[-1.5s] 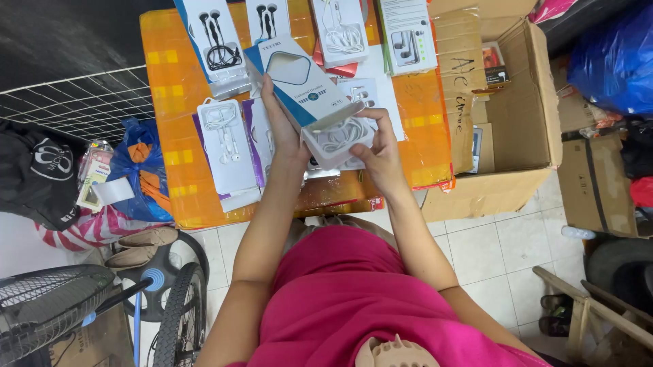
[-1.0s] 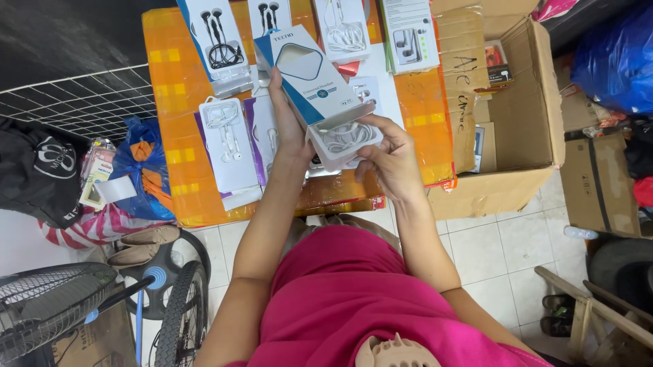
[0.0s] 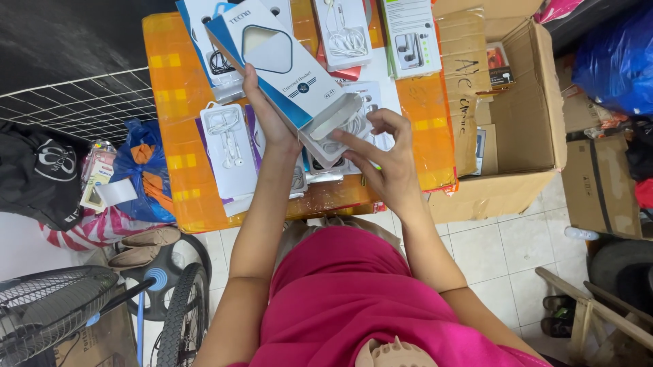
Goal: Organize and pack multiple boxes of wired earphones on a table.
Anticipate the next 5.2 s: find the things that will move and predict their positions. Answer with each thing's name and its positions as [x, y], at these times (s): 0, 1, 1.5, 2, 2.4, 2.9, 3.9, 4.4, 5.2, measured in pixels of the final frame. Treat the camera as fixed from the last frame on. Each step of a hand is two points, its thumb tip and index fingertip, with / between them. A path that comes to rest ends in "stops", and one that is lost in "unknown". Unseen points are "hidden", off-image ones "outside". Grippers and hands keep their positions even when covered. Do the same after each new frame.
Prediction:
blue and white Tecno earphone box: [278, 63] [308, 74] [321, 79] [311, 78] [311, 78] [290, 83] [289, 93] [293, 93] [305, 93]
left hand: [245, 72]/[281, 49] [277, 74]/[316, 58] [293, 75]/[334, 65] [287, 70]/[337, 63] [287, 74]/[331, 63] [269, 91]/[293, 73] [275, 80]/[310, 68] [277, 76]/[316, 72] [279, 77]/[315, 67]
right hand: [345, 155]/[339, 135] [351, 137]/[364, 122] [341, 141]/[359, 97] [347, 139]/[335, 118] [344, 124]/[378, 92] [334, 124]/[375, 81] [347, 111]/[345, 94] [355, 112]/[345, 95] [340, 108]/[336, 87]

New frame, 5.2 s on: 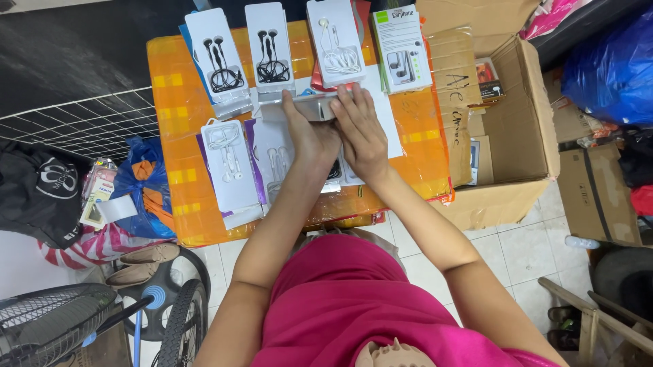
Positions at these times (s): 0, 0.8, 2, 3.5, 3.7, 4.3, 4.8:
blue and white Tecno earphone box: [306, 106] [316, 97] [338, 79] [443, 137] [446, 133] [431, 128] [431, 128]
white tray with silver-tipped white earphones: [352, 168] [352, 168] [352, 168] [352, 168] [352, 168] [352, 168] [364, 137]
left hand: [281, 93]/[315, 82] [282, 81]/[319, 70] [310, 90]/[333, 81] [425, 164]/[411, 135] [426, 161]/[413, 132] [390, 189]/[381, 157] [352, 194]/[359, 195]
right hand: [340, 119]/[335, 99] [355, 117]/[349, 109] [345, 159]/[350, 112] [459, 158]/[462, 146] [459, 157]/[463, 145] [391, 148]/[405, 131] [378, 137]/[390, 125]

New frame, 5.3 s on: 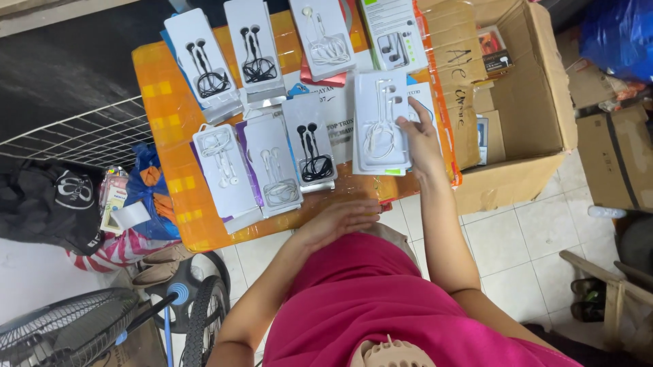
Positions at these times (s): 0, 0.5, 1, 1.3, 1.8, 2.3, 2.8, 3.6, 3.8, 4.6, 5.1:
white and green earphone box with window: [382, 169] [358, 174] [298, 113] [295, 114] [281, 111] [273, 118] [271, 119] [286, 132] [293, 138] [284, 148] [285, 145]
white tray with silver-tipped white earphones: [382, 119] [346, 118] [322, 99] [341, 95] [413, 83] [385, 110] [388, 118] [392, 130] [391, 131] [397, 137] [395, 143]
left hand: [356, 202]/[373, 201] [324, 124]/[336, 113] [299, 121]/[313, 106] [280, 128]/[317, 115] [288, 162]/[264, 73] [273, 174]/[269, 77] [278, 176]/[265, 79] [298, 184]/[298, 90] [299, 191]/[325, 107] [291, 184]/[337, 130] [295, 188]/[336, 111]
right hand: [400, 121]/[408, 100] [366, 117]/[368, 89] [320, 157]/[342, 96] [338, 155]/[358, 96] [419, 150]/[441, 83] [409, 165]/[405, 110] [424, 171]/[405, 120] [424, 179]/[398, 129] [420, 178]/[395, 131] [427, 187]/[409, 136] [428, 192]/[405, 146]

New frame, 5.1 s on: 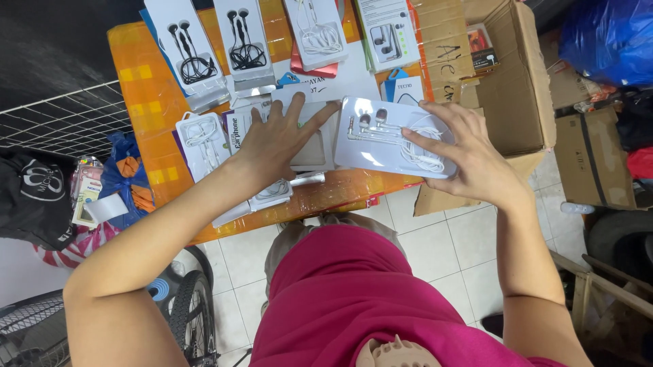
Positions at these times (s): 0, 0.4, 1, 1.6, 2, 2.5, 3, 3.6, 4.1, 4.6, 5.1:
white and green earphone box with window: [281, 138] [283, 146] [280, 140] [282, 143] [282, 143] [273, 139] [284, 134] [300, 135] [307, 137] [310, 137] [314, 132]
white tray with silver-tipped white earphones: [396, 137] [394, 137] [395, 133] [394, 136] [389, 135] [383, 130] [365, 133] [363, 132] [353, 138] [339, 143] hidden
left hand: [291, 181]/[336, 103] [286, 193]/[330, 111] [282, 190]/[329, 103] [280, 195]/[336, 104] [277, 197]/[334, 101] [278, 188]/[319, 89] [295, 190]/[334, 92] [313, 192]/[346, 90] [321, 192]/[348, 87] [320, 193]/[355, 92] [320, 189]/[360, 92]
right hand: [426, 187]/[405, 140] [434, 181]/[400, 135] [442, 179]/[397, 131] [445, 179]/[396, 135] [432, 176]/[389, 134] [419, 168]/[383, 126] [394, 182]/[371, 117] [395, 174]/[377, 107] [396, 182]/[381, 101] [392, 168]/[378, 89] [381, 141]/[371, 87]

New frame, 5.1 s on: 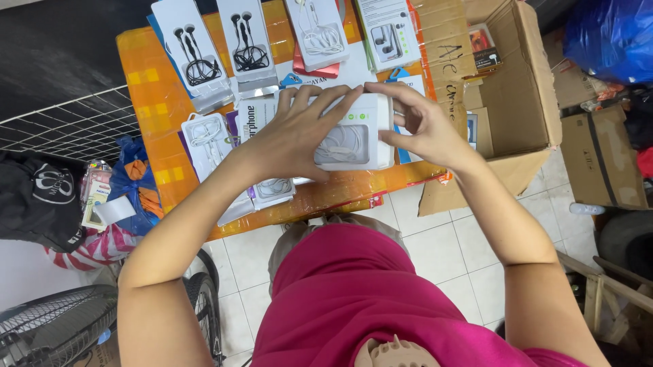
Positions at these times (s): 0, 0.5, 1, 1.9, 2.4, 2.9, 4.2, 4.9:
white and green earphone box with window: [313, 131] [312, 138] [330, 134] [322, 134] [324, 140] [325, 138] [322, 148] [319, 125]
left hand: [320, 187]/[358, 91] [319, 190]/[355, 93] [347, 187]/[361, 77] [348, 188]/[351, 84] [354, 184]/[350, 86] [354, 185]/[352, 90] [350, 184]/[363, 100] [347, 167]/[331, 65]
right hand: [380, 139]/[369, 86] [384, 138]/[387, 95] [412, 134]/[394, 77] [388, 137]/[374, 98] [396, 123]/[395, 83] [397, 120]/[411, 67] [388, 107]/[391, 79] [390, 130]/[411, 87]

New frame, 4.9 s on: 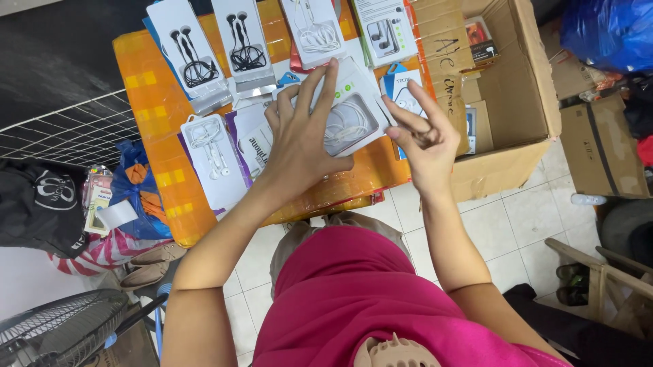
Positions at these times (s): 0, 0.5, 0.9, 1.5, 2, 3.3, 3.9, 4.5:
white and green earphone box with window: [318, 124] [309, 121] [307, 123] [303, 123] [301, 138] [307, 145] [312, 127] [332, 140]
left hand: [346, 167]/[329, 63] [334, 165]/[342, 68] [333, 165]/[341, 69] [332, 159]/[334, 71] [321, 178]/[335, 97] [325, 182]/[347, 132] [339, 163]/[355, 117] [349, 172]/[366, 98]
right hand: [390, 129]/[411, 85] [390, 137]/[386, 111] [392, 133]/[385, 112] [381, 130]/[381, 111] [370, 152]/[374, 128] [368, 160]/[392, 135] [366, 142]/[367, 125] [383, 132]/[383, 120]

